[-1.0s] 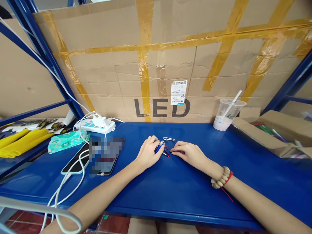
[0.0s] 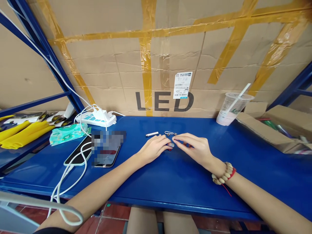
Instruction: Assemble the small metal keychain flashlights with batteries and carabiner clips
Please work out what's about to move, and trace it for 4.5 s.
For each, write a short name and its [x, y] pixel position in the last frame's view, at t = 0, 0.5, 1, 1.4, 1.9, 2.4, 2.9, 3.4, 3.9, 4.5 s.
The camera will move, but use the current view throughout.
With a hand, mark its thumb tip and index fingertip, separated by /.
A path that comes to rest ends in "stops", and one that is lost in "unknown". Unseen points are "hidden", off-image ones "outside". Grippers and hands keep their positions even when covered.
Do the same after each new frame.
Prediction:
blue metal keychain flashlight: [169, 144] [167, 143] [168, 141] [168, 143] [168, 143] [166, 142] [153, 132] [162, 140] [165, 150] [165, 149]
left hand: [171, 146]/[172, 147] [171, 145]/[169, 146] [171, 143]/[169, 145] [172, 144]/[169, 144] [171, 145]/[169, 145] [170, 143]/[168, 144] [158, 129]/[155, 137] [166, 138]/[161, 143] [171, 149]/[164, 154] [170, 149]/[161, 154]
right hand: [177, 142]/[173, 140] [177, 144]/[171, 143] [175, 147]/[176, 143] [175, 146]/[172, 143] [175, 147]/[173, 145] [173, 147]/[169, 143] [174, 144]/[170, 139] [170, 147]/[164, 137] [173, 145]/[171, 142] [173, 145]/[173, 146]

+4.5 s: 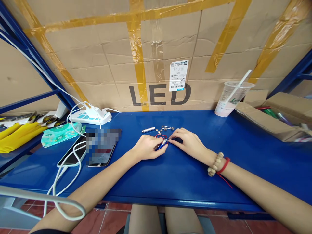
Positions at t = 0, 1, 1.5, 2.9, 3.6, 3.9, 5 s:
blue metal keychain flashlight: [161, 145] [161, 148] [161, 149] [166, 155] [163, 148] [165, 143] [161, 143]
left hand: [166, 144]/[157, 150] [167, 147]/[160, 151] [167, 148]/[160, 151] [171, 156]/[161, 158] [168, 149]/[160, 151] [169, 148]/[166, 146] [166, 144]/[163, 144]
right hand: [169, 140]/[169, 141] [170, 145]/[168, 144] [168, 148]/[166, 146] [167, 144]/[158, 132] [169, 139]/[167, 133] [169, 140]/[170, 140] [170, 142]/[165, 140]

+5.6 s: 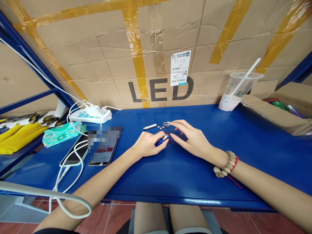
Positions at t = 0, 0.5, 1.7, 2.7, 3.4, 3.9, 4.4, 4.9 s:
blue metal keychain flashlight: [162, 140] [167, 148] [164, 146] stops
left hand: [167, 139]/[166, 139] [172, 149]/[166, 149] [171, 146]/[164, 148] stops
right hand: [173, 135]/[167, 123] [169, 138]/[164, 127] [172, 134]/[165, 129] [171, 136]/[166, 126] [173, 133]/[168, 129] [172, 135]/[165, 128] [173, 133]/[168, 132] [173, 134]/[170, 132]

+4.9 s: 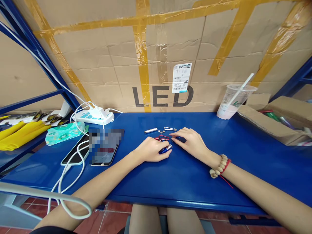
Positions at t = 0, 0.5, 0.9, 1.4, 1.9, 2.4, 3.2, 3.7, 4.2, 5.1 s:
blue metal keychain flashlight: [165, 149] [164, 148] [164, 149] [163, 145] [165, 135] [167, 139] [170, 147] [170, 144] [170, 140] [169, 141]
small silver flashlight end cap: hidden hidden hidden [173, 133] [175, 134] [173, 138] [175, 147] [174, 144] [174, 140] [173, 141]
left hand: [171, 150]/[164, 151] [170, 149]/[163, 151] [170, 149]/[162, 152] [167, 145]/[165, 147] [168, 137]/[168, 138] [170, 141]/[171, 141] [171, 149]/[171, 148] [172, 145]/[173, 145] [170, 142]/[175, 138] [169, 142]/[173, 140]
right hand: [173, 138]/[170, 137] [173, 139]/[173, 140] [173, 139]/[172, 142] [176, 134]/[173, 134] [177, 133]/[176, 134] [176, 136]/[175, 138] [174, 144]/[177, 150] [173, 143]/[179, 153] [174, 139]/[177, 147] [179, 139]/[175, 139]

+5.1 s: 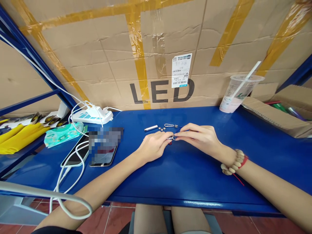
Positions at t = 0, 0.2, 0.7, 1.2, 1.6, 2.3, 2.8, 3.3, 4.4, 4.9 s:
blue metal keychain flashlight: [170, 138] [171, 138] [171, 140] [172, 140] [171, 138] [171, 143] [171, 140] [161, 134] [158, 133] [157, 132]
blue carabiner clip: [178, 131] [178, 131] [178, 131] [178, 131] [178, 131] [178, 131] [178, 131] [178, 131] [178, 131] [177, 137]
small silver flashlight end cap: [175, 138] [175, 138] [175, 140] [176, 140] [176, 139] [175, 142] [175, 139] [165, 128] [160, 128] [159, 127]
left hand: [170, 139]/[174, 137] [171, 139]/[174, 138] [172, 141]/[175, 140] [172, 141]/[175, 139] [172, 142]/[176, 139] [172, 144]/[176, 140] [173, 142]/[176, 138] [167, 132]/[166, 132] [163, 132]/[160, 135] [162, 131]/[159, 135]
right hand: [181, 136]/[176, 136] [180, 140]/[176, 138] [179, 140]/[178, 138] [178, 141]/[177, 139] [179, 140]/[179, 139] [174, 141]/[177, 143] [175, 139]/[176, 139] [181, 135]/[180, 133] [179, 137]/[174, 134] [176, 140]/[173, 138]

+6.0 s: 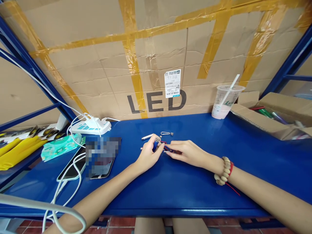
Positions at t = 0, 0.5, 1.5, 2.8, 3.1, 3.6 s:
blue metal keychain flashlight: [156, 145] [157, 145] [158, 143] [162, 149] [159, 146] [160, 153]
blue carabiner clip: [168, 149] [168, 150] [168, 144] [168, 142] [168, 141] [169, 150]
small silver flashlight end cap: [158, 140] [159, 141] [161, 141] [166, 145] [163, 143] [164, 151]
left hand: [164, 143]/[158, 147] [165, 144]/[159, 149] [161, 142]/[162, 146] [167, 147]/[167, 150] [164, 144]/[165, 145] [165, 154]/[164, 149]
right hand: [168, 154]/[165, 152] [167, 154]/[168, 155] [170, 147]/[170, 148] [169, 144]/[167, 142] [169, 146]/[167, 145] [170, 154]/[163, 147]

